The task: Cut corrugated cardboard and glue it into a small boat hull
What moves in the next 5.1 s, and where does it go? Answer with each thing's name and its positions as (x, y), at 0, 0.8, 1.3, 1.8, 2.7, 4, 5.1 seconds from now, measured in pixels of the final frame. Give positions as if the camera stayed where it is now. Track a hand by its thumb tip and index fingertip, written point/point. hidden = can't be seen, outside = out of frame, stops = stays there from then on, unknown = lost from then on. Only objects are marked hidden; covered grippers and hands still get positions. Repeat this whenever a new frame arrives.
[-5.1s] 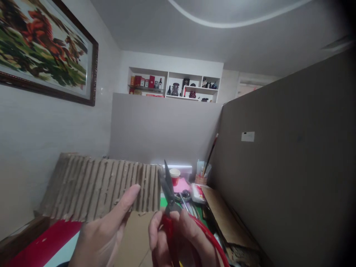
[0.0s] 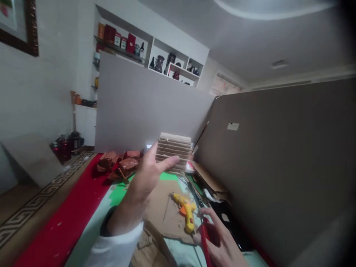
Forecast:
corrugated cardboard strip: (174, 152) (217, 224) (206, 221) (204, 209) (228, 215) (213, 184) (187, 179)
red-handled scissors: (204, 231) (246, 230) (233, 229) (228, 233) (264, 200) (239, 185) (218, 195)
left hand: (182, 154)/(176, 141) (223, 206)/(202, 177) (215, 209)/(208, 196) (214, 203)/(201, 190) (229, 196)/(203, 171) (216, 168)/(208, 160) (194, 157)/(177, 143)
right hand: (192, 234)/(197, 220) (236, 235)/(234, 215) (229, 237)/(231, 214) (228, 232)/(226, 227) (249, 212)/(231, 182) (221, 188)/(213, 168) (216, 206)/(189, 184)

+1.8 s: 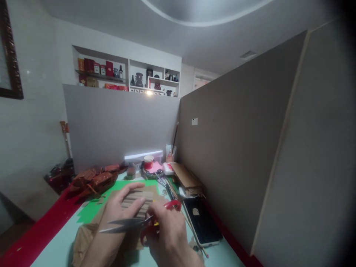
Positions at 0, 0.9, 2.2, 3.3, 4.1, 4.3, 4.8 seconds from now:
corrugated cardboard strip: (137, 203) (126, 201) (126, 177) (111, 179) (110, 175) (108, 172) (115, 176)
red-handled scissors: (148, 220) (155, 182) (150, 173) (145, 187) (145, 183) stops
left hand: (144, 196)/(142, 187) (130, 185)/(132, 168) (130, 163)/(133, 158) (112, 158)/(109, 149) (111, 157)/(108, 149) (111, 156)/(105, 147) (117, 160)/(115, 150)
right hand: (152, 220)/(145, 215) (129, 193)/(132, 172) (129, 179)/(131, 164) (127, 196)/(127, 183) (127, 191)/(138, 192) (123, 192)/(142, 191) (127, 185)/(130, 192)

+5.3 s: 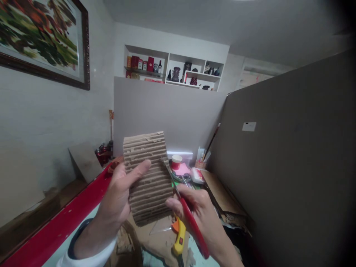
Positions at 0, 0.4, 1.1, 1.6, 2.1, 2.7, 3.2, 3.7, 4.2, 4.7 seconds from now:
corrugated cardboard strip: (149, 179) (151, 183) (153, 184) (157, 189) (163, 192) (158, 207) (144, 210) (132, 209) (127, 214) (165, 168)
red-handled scissors: (183, 202) (183, 203) (182, 201) (186, 202) (189, 201) (192, 204) (188, 207) (185, 209) (180, 213) (191, 189)
left hand: (152, 160)/(150, 154) (156, 161)/(152, 150) (159, 164)/(157, 153) (159, 164)/(159, 158) (170, 171)/(173, 161) (168, 180)/(174, 166) (158, 168)/(164, 166) (155, 188)/(158, 193) (149, 194)/(153, 202) (158, 168)/(152, 185)
right hand: (165, 200)/(181, 214) (161, 206)/(170, 205) (161, 203)/(176, 206) (167, 198)/(183, 212) (170, 195)/(190, 208) (170, 201)/(192, 211) (166, 210)/(189, 217) (166, 216)/(196, 223) (163, 227)/(177, 226) (172, 186)/(187, 199)

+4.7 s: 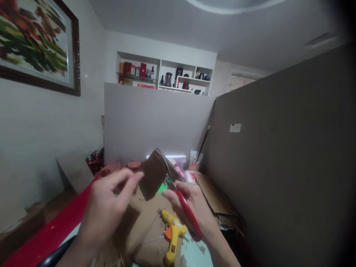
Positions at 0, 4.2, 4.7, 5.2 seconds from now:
corrugated cardboard strip: (152, 174) hidden (123, 168) (136, 171)
red-handled scissors: (179, 193) (183, 201) (178, 203) (182, 203)
right hand: (160, 191)/(175, 204) (162, 199)/(184, 212) (157, 211)/(179, 212) (163, 203)/(185, 216)

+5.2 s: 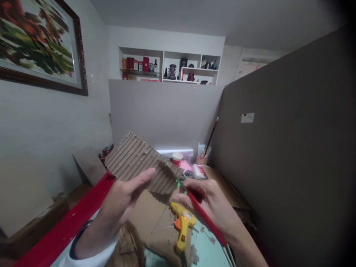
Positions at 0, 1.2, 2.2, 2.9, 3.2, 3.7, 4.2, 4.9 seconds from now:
corrugated cardboard strip: (144, 165) (144, 166) (152, 174) (146, 169) (147, 167) (146, 176) (150, 178) (153, 179)
red-handled scissors: (191, 195) (186, 194) (188, 197) (185, 196) (187, 196) (181, 196) (182, 198) (184, 196)
left hand: (151, 164)/(147, 160) (146, 163)/(139, 151) (156, 171)/(152, 160) (152, 165)/(146, 150) (156, 165)/(150, 150) (148, 161)/(142, 151) (153, 164)/(148, 150) (160, 170)/(159, 160)
right hand: (171, 196)/(194, 208) (165, 196)/(191, 201) (166, 197)/(180, 203) (161, 202)/(183, 203) (167, 196)/(190, 204) (158, 205)/(184, 205) (163, 193)/(178, 207) (163, 197)/(177, 200)

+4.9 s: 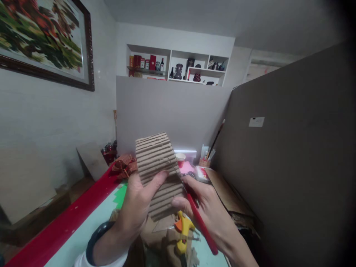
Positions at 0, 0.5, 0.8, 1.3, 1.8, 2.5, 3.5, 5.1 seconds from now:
corrugated cardboard strip: (159, 179) (157, 183) (165, 189) (163, 187) (167, 205) (155, 201) (138, 210) (158, 179)
red-handled scissors: (191, 198) (187, 200) (191, 199) (190, 201) (192, 201) (186, 198) (188, 205) (197, 191)
left hand: (167, 170)/(166, 159) (155, 160)/(155, 156) (166, 169)/(170, 161) (163, 165)/(168, 161) (174, 175)/(180, 161) (167, 169)/(173, 163) (163, 187)/(174, 177) (161, 162)/(162, 164)
right hand: (170, 198)/(183, 202) (167, 198)/(184, 211) (169, 201)/(179, 201) (169, 199)/(183, 212) (171, 195)/(184, 201) (164, 202)/(185, 206) (168, 205)/(190, 216) (178, 186)/(191, 200)

